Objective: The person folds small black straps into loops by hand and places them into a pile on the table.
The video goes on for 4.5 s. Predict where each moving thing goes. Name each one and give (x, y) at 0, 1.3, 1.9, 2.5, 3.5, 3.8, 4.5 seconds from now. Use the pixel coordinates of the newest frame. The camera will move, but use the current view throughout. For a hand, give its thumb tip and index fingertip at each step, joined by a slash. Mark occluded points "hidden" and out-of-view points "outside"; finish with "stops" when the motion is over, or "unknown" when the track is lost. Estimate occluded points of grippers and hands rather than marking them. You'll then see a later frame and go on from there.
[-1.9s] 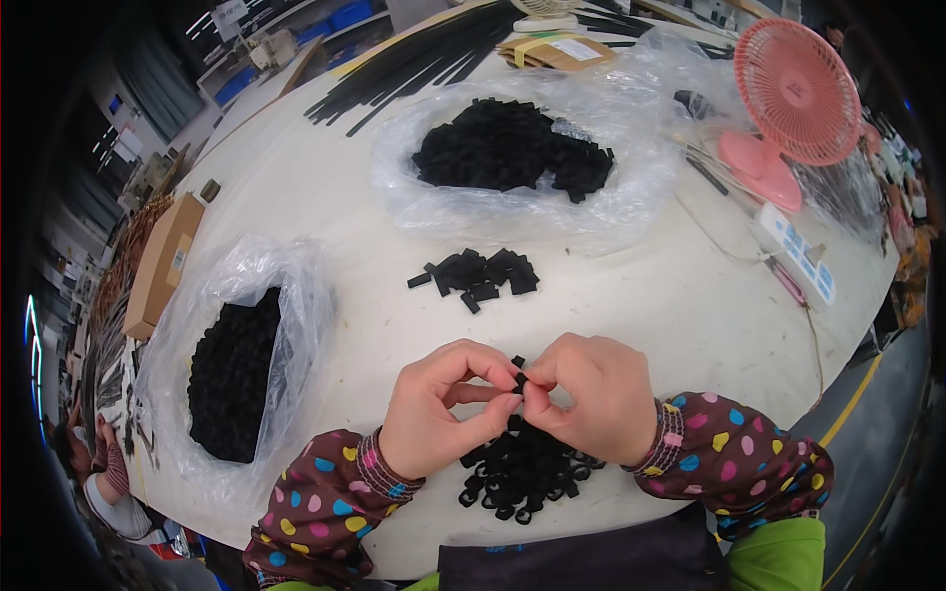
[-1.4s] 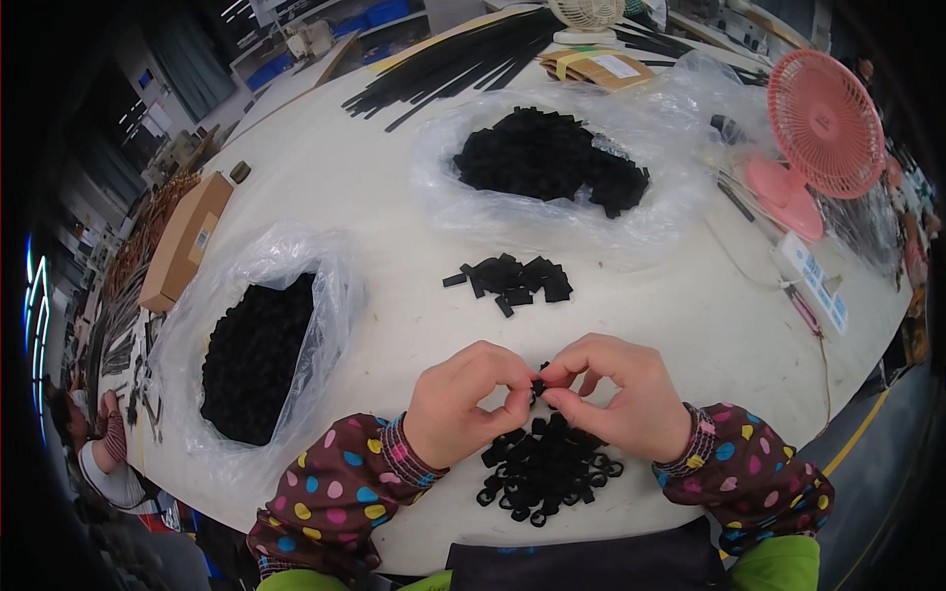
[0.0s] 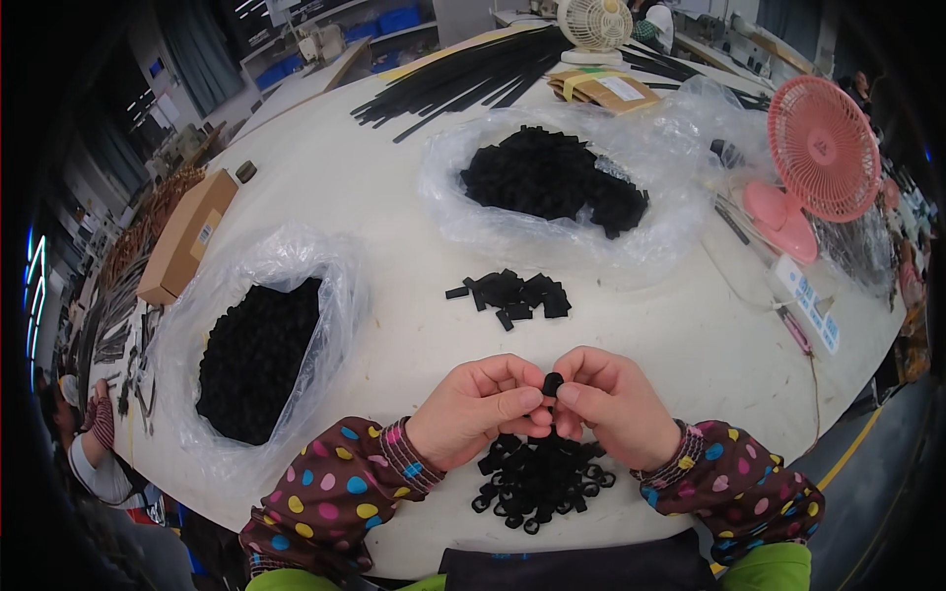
small black strap: (504, 319) (504, 319) (559, 377) (533, 399) (541, 412) (540, 416) (546, 399)
left hand: (530, 394)/(538, 388) (505, 359)/(512, 337) (552, 384)/(540, 369) (516, 411)/(517, 404) (524, 400)/(529, 392) (527, 397)/(537, 415) (538, 420)/(536, 404)
right hand: (558, 392)/(557, 386) (552, 428)/(552, 420) (571, 379)/(571, 363) (550, 399)/(543, 384) (547, 424)/(552, 419) (547, 422)/(553, 420) (547, 405)/(560, 392)

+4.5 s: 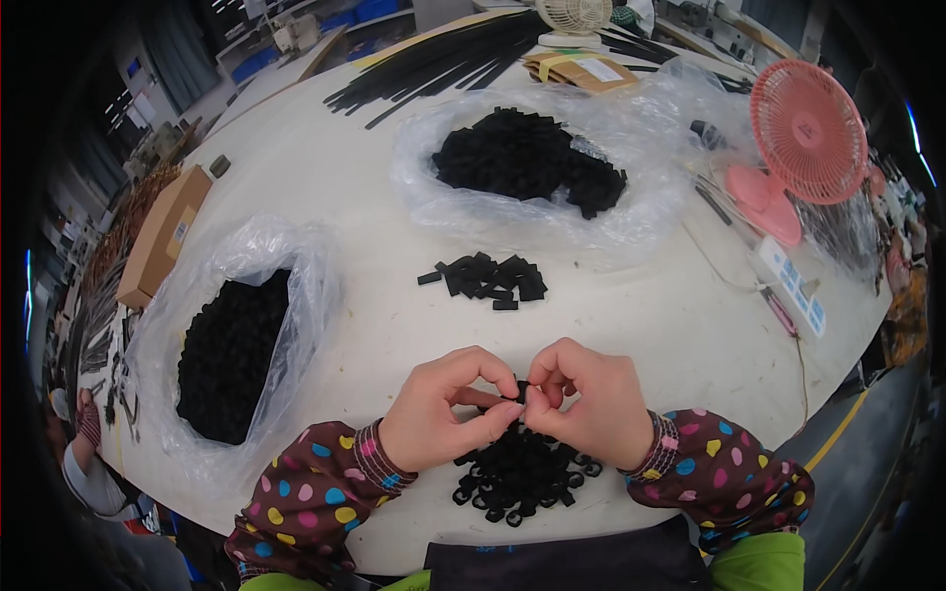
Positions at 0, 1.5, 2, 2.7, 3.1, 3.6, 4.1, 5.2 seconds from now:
small black strap: (522, 390) (513, 375) (506, 378) hidden hidden hidden hidden hidden
small black strap: (506, 306) (506, 306) (506, 306) (512, 324) (515, 375) (506, 379) (519, 389) (524, 381)
left hand: (515, 411)/(512, 395) (502, 382)/(495, 371) (499, 381)/(491, 373) (494, 328)/(492, 322) (505, 375)/(504, 366) (489, 385)/(487, 375) (503, 386)/(498, 361) (518, 399)/(508, 383)
right hand: (525, 395)/(538, 382) (518, 390)/(525, 380) (514, 392)/(522, 386) (524, 403)/(543, 386) (532, 368)/(532, 357) (517, 392)/(512, 379) (526, 406)/(531, 394) (539, 399)/(541, 387)

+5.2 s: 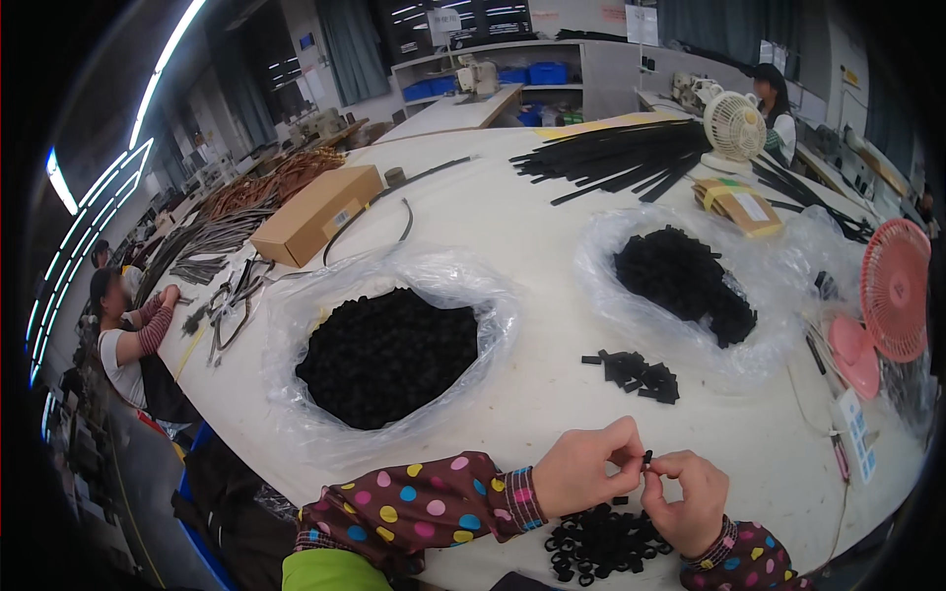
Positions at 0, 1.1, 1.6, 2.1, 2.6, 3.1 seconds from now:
small black strap: (646, 460) (691, 581) (658, 568) (665, 490) (656, 436) (657, 438)
left hand: (638, 472)/(635, 457) (625, 467)/(624, 459) (617, 587)/(652, 567) (649, 502)/(656, 488) (640, 444)/(643, 431) (638, 445)/(637, 434)
right hand: (650, 477)/(659, 467) (647, 441)/(638, 440) (671, 428)/(665, 425) (665, 435)/(658, 432) (659, 449)/(658, 440) (658, 451)/(666, 447)

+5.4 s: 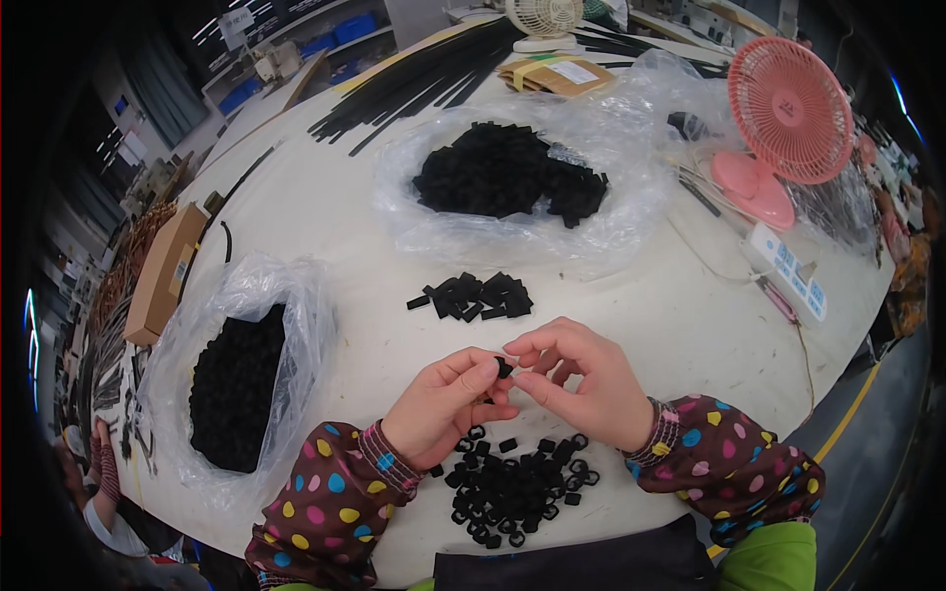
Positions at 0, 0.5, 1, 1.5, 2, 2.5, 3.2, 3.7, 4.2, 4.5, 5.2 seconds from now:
small black strap: (503, 366) (506, 370) (513, 374) (508, 380) (514, 403) (515, 393) (513, 372) (523, 380) (525, 379) (517, 384) (509, 380)
left hand: (487, 361)/(507, 367) (497, 372)/(503, 357) (498, 381)/(499, 363) (497, 388)/(494, 372) (497, 410)/(501, 395) (505, 407)/(497, 391) (496, 382)/(497, 371) (512, 394)/(501, 380) (509, 396)/(500, 389) (505, 394)/(499, 389) (499, 383)/(504, 373)
right hand: (524, 375)/(515, 355) (521, 379)/(508, 368) (526, 387)/(518, 368) (522, 385)/(513, 368) (527, 404)/(515, 406) (524, 401)/(526, 392) (523, 371)/(515, 374) (529, 388)/(531, 375) (531, 390)/(536, 374) (525, 393)/(524, 376) (523, 387)/(526, 377)

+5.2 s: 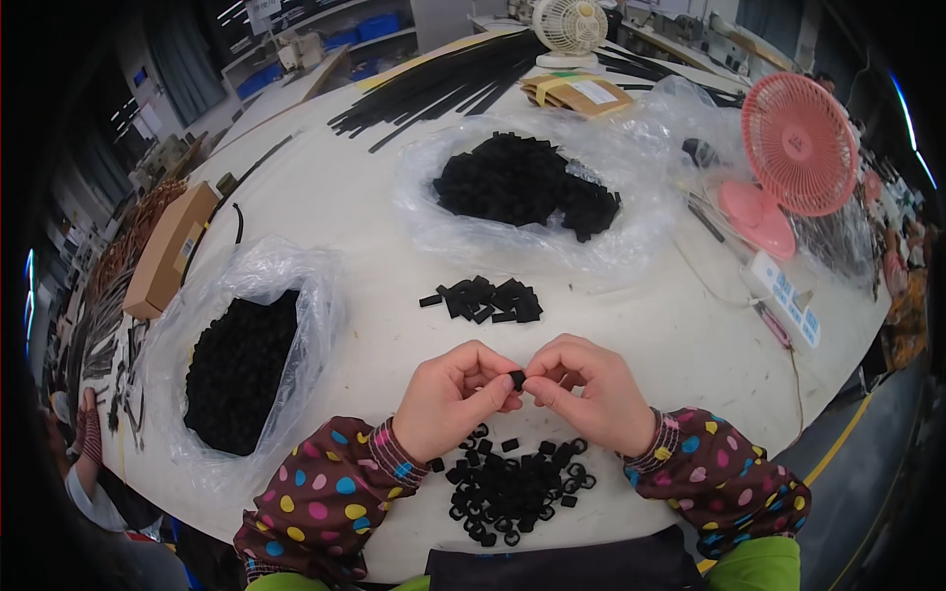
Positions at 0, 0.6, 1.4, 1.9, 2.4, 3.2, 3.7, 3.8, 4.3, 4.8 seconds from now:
small black strap: (504, 316) (500, 314) (507, 374) (519, 377) (514, 390) (507, 392) (511, 395) (513, 399) (518, 422) (517, 387)
left hand: (507, 382)/(513, 373) (483, 329)/(486, 312) (500, 376)/(506, 355) (497, 383)/(503, 361) (495, 395)/(507, 379) (494, 399)/(491, 389) (497, 400)/(493, 391) (495, 402)/(495, 392) (506, 413)/(508, 417) (505, 398)/(498, 388)
right hand: (531, 387)/(534, 378) (516, 493)/(524, 481) (519, 397)/(516, 368) (527, 391)/(527, 371) (516, 404)/(524, 386) (513, 406)/(513, 397) (522, 399)/(514, 402) (521, 403)/(514, 403) (532, 435)/(532, 426) (528, 402)/(540, 395)

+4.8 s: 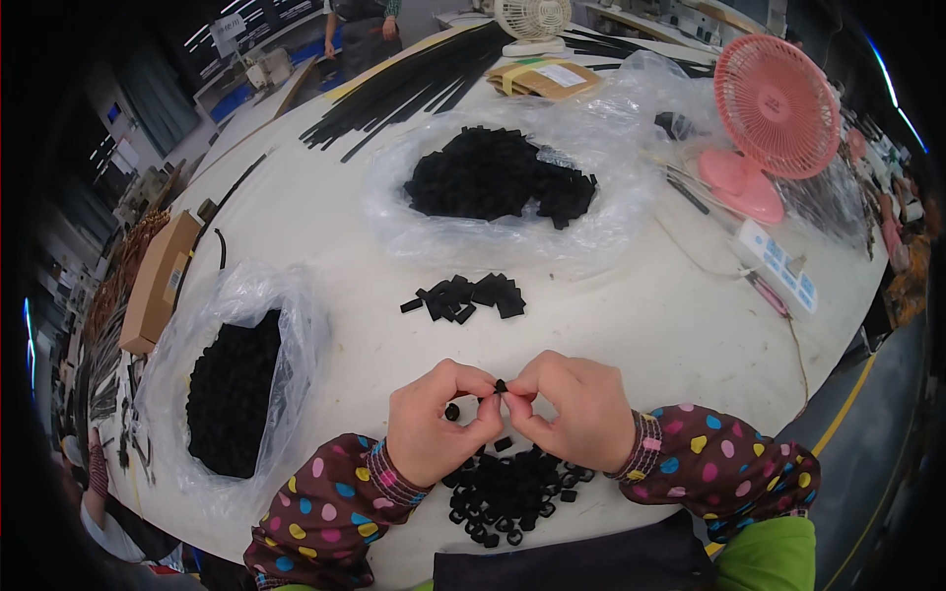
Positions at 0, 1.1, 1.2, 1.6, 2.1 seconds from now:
left hand: (491, 397)/(482, 388) (497, 411)/(491, 395) (497, 402)/(486, 390) (476, 396)/(468, 389) (439, 332)/(439, 318)
right hand: (514, 399)/(524, 392) (510, 395)/(503, 395) (508, 397)/(506, 392) (501, 403)/(505, 387) (482, 474)/(480, 456)

